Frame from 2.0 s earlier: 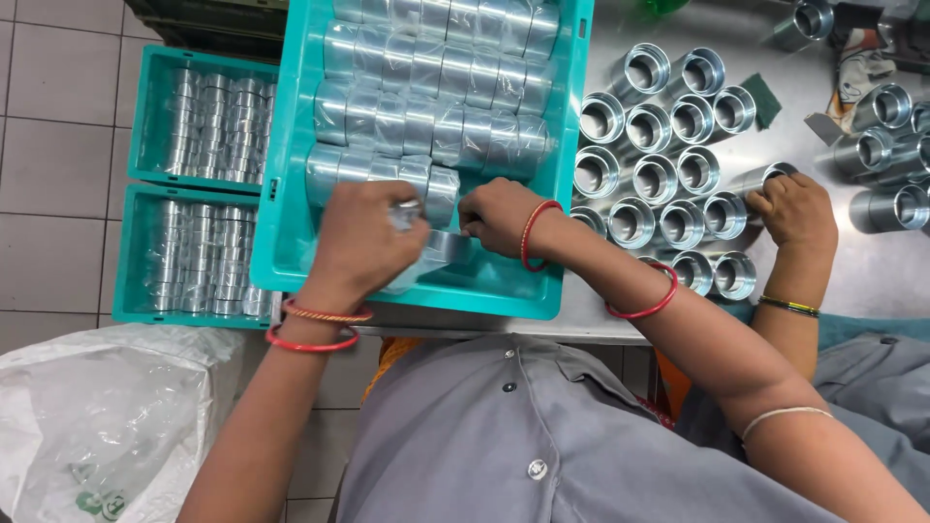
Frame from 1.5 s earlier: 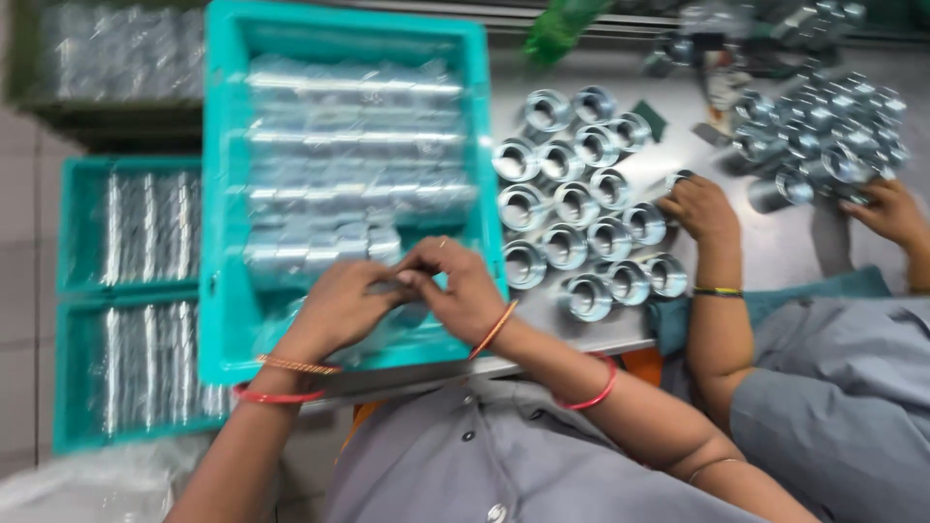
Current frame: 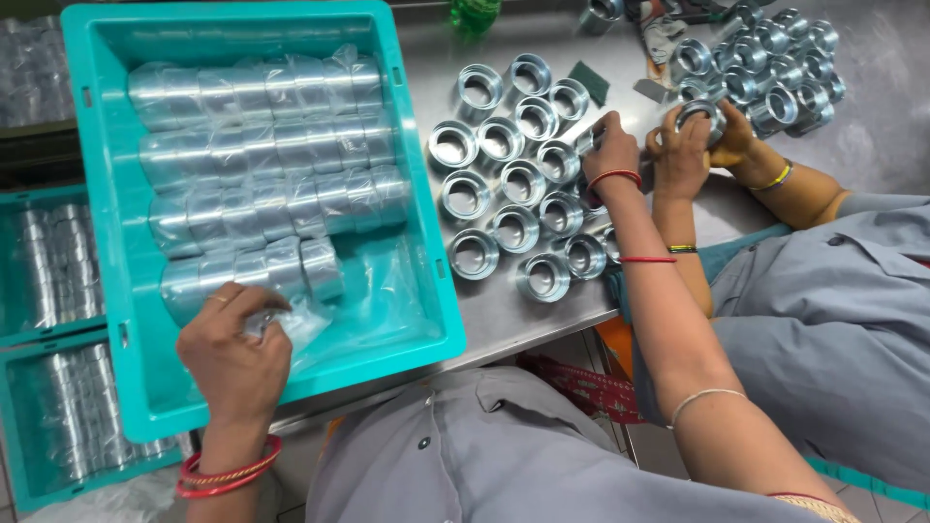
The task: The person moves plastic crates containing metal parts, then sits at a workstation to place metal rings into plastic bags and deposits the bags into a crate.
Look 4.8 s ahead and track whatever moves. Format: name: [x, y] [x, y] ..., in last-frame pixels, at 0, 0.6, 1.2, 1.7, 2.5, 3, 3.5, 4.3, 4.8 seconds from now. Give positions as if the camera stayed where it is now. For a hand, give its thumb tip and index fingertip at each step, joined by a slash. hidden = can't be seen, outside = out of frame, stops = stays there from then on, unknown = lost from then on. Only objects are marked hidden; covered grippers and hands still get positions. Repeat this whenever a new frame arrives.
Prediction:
bunch of clear plastic bags: [291, 323] [303, 328] [299, 341] [313, 356] [316, 349] [332, 346] [197, 341] outside hidden
shiny metal ring: [593, 142] [578, 178] [578, 178] [578, 178] hidden hidden hidden hidden hidden
shiny metal ring: [321, 267] [340, 260] [363, 268] [342, 292] [353, 285] [349, 291] [435, 168] hidden hidden
left hand: [268, 327]/[280, 301] [315, 299]/[291, 301] [326, 309]/[303, 288] [314, 304]/[323, 309] [311, 301]/[311, 307] [340, 304]/[335, 303] [160, 324]/[151, 343] outside [173, 491]/[122, 516]
right hand: [596, 151]/[601, 131] [368, 280]/[324, 258] [359, 267]/[346, 252] [350, 285]/[335, 254] [370, 297]/[371, 237] [351, 297]/[349, 252] [445, 165]/[435, 123] [431, 100]/[441, 109] unknown

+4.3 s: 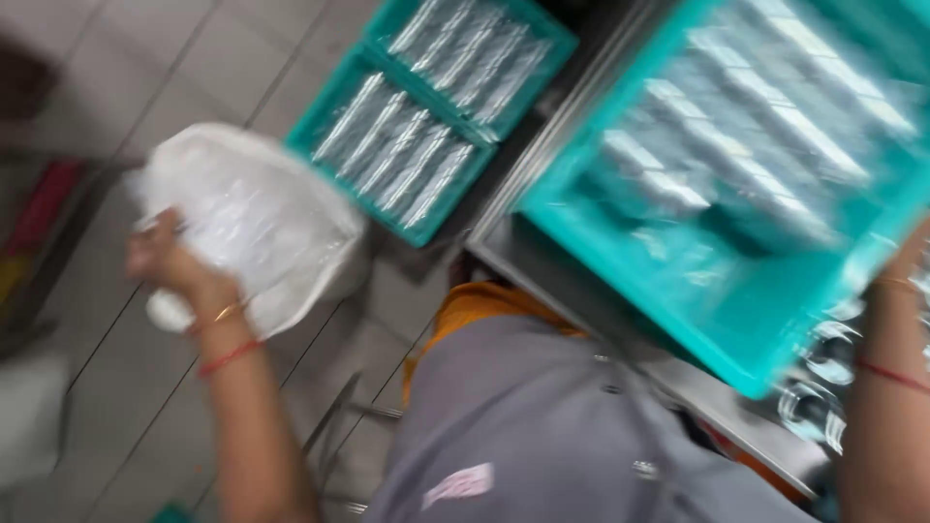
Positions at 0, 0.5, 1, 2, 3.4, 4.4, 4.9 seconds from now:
left hand: [179, 217]/[169, 224] [335, 241]/[298, 223] [271, 193]/[253, 192] outside outside outside outside

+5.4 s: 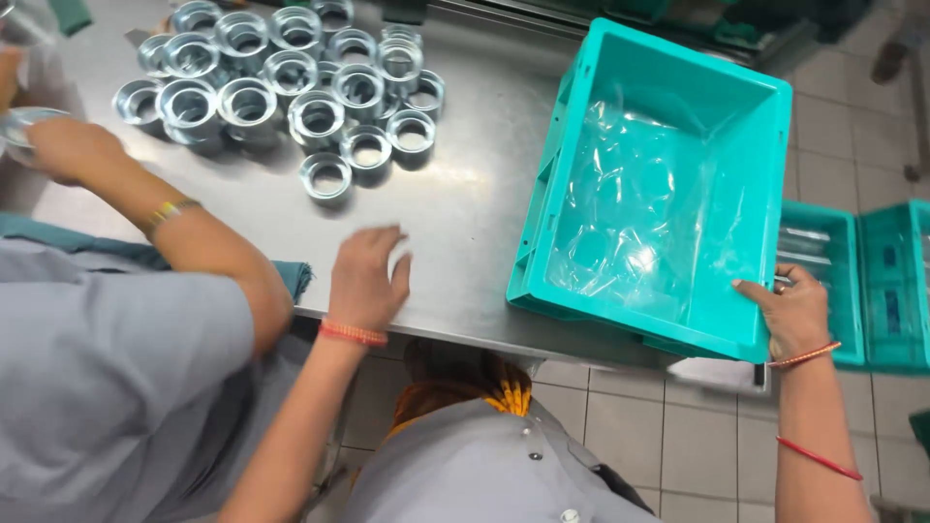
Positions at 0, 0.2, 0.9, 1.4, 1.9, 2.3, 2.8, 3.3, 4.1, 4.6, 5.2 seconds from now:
teal crate with plastic liner: [657, 192] [644, 150] [610, 109] stops
shiny metal ring: hidden hidden [400, 106] [404, 74] [590, 134] [512, 217] [532, 211] stops
shiny metal ring: hidden hidden [359, 81] [349, 102] [385, 107] [548, 125] [534, 169] [527, 144] [540, 144] [553, 175] [553, 175]
shiny metal ring: hidden hidden [258, 24] [258, 24] [258, 24] [258, 24] [258, 24] [258, 24] [258, 24] [285, 58] [310, 88]
shiny metal ring: hidden hidden [217, 59] [217, 59] [217, 59] [217, 59] [217, 59] [217, 59] [217, 59] [217, 59] [263, 119]
left hand: [406, 257]/[404, 236] [381, 185]/[367, 154] [382, 120]/[372, 69] [374, 131]/[368, 94] [396, 116]/[361, 63] [558, 133]/[545, 81] [563, 158]/[521, 138] [549, 204]/[537, 152] [551, 189]/[552, 170] [320, 172]/[275, 113] [316, 162]/[301, 144]
right hand: [737, 285]/[758, 270] [723, 233]/[759, 217] [413, 135]/[351, 39] [411, 124]/[371, 60] [582, 170]/[598, 127] [557, 242]/[525, 216] [548, 167]/[535, 172] [571, 96]/[547, 80] outside [335, 71]/[301, 62] [372, 130]/[315, 105]

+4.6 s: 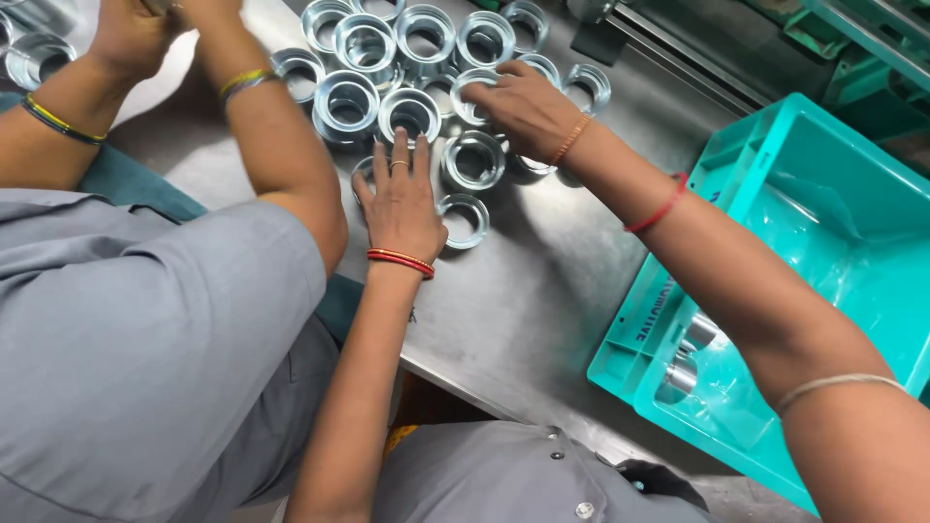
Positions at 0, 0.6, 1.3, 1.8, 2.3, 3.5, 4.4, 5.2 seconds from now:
shiny metal ring: [477, 96] [512, 154] [776, 276] [739, 271] stops
shiny metal ring: [408, 116] [421, 149] [453, 173] [464, 190] [438, 192] [545, 226] [549, 229] [650, 213]
shiny metal ring: [616, 123] [616, 123] [616, 123] [616, 123] [583, 152] [708, 224] [746, 224] [746, 224]
shiny metal ring: [369, 180] hidden hidden hidden hidden hidden hidden [547, 236]
left hand: [435, 212]/[421, 137] [431, 197]/[425, 172] [447, 211]/[440, 208] [459, 228]/[454, 181] [452, 235]/[448, 176] [525, 266]/[543, 231] [538, 275]/[574, 207] [551, 261]/[549, 221]
right hand: [495, 114]/[470, 94] [514, 194]/[473, 150] [758, 282]/[788, 254] [785, 218]/[781, 196] [585, 166]/[591, 119] [706, 218]/[725, 196] [555, 237]/[536, 248] [592, 243]/[618, 202]

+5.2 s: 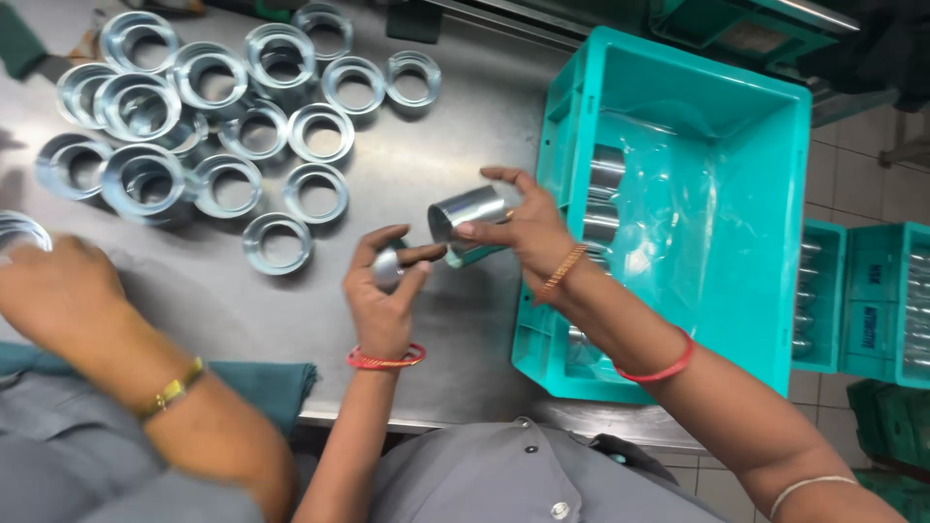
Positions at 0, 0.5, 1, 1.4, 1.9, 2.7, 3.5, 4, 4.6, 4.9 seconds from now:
shiny metal ring: [468, 219] [631, 102] [584, 84] stops
shiny metal ring: [389, 266] [414, 259] [427, 260] [451, 274] [459, 304] [413, 304] [390, 273] [404, 270] [395, 255] [490, 211]
shiny metal ring: hidden hidden hidden hidden [377, 256] [377, 256] [402, 268] [440, 233] [642, 242] [595, 294]
left hand: [432, 265]/[410, 227] [435, 292]/[453, 263] [439, 291]/[453, 248] [465, 297]/[459, 253] [473, 332]/[470, 284] [442, 322]/[412, 269] [426, 284]/[377, 244] [437, 290]/[391, 258] [406, 274]/[375, 235] [526, 241]/[478, 183]
right hand: [464, 232]/[481, 173] [646, 71]/[639, 72] [614, 80]/[602, 46] [418, 130]/[374, 91] [446, 157]/[403, 116] [464, 201]/[414, 135] [464, 247]/[431, 195] [450, 274]/[425, 212] [650, 253]/[651, 197] [625, 302]/[595, 271]

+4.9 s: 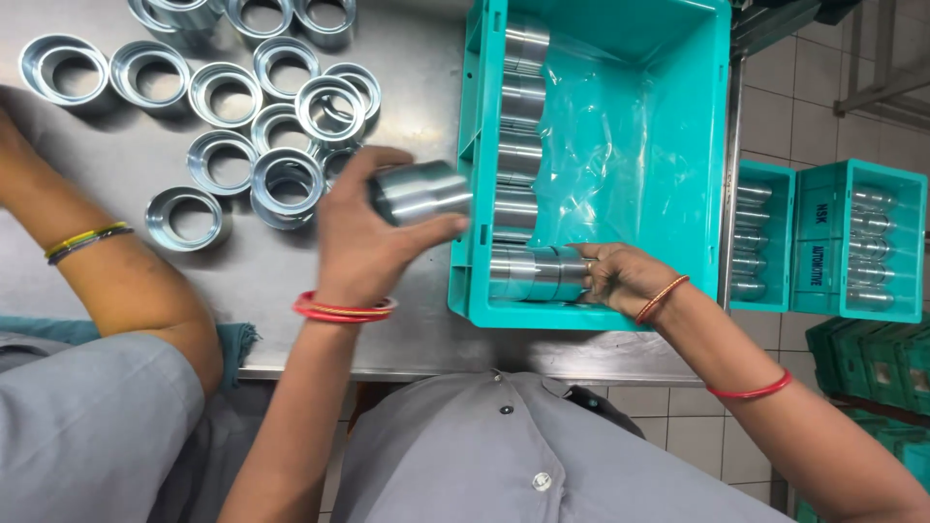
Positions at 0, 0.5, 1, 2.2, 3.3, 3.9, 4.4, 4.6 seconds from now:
shiny metal ring: [421, 193] [594, 197] [559, 238] [591, 233] stops
shiny metal ring: [559, 273] [576, 298] stops
shiny metal ring: [330, 109] [330, 109] [330, 109] [614, 125] [599, 183] stops
shiny metal ring: [286, 183] [286, 183] [290, 200] [368, 229] [592, 130] [607, 128] stops
shiny metal ring: [352, 92] [352, 92] [352, 92] [352, 92] [352, 92] [352, 92] [356, 134] [368, 130]
shiny metal ring: [185, 219] [185, 219] [185, 219] [185, 219] [185, 219] [185, 219] [244, 265] [236, 268]
left hand: [459, 222]/[411, 166] [609, 244]/[579, 115] [326, 240]/[312, 176] [384, 241]/[375, 198] [630, 69]/[602, 94] [321, 223]/[293, 192] [308, 273]/[244, 223] [312, 260]/[240, 217]
right hand: [594, 280]/[566, 251] [596, 202]/[594, 142] [584, 226]/[582, 220] [614, 153]/[625, 71] [602, 101]/[584, 109] [425, 152]/[400, 107] [366, 188]/[302, 146] [386, 150]/[333, 109]

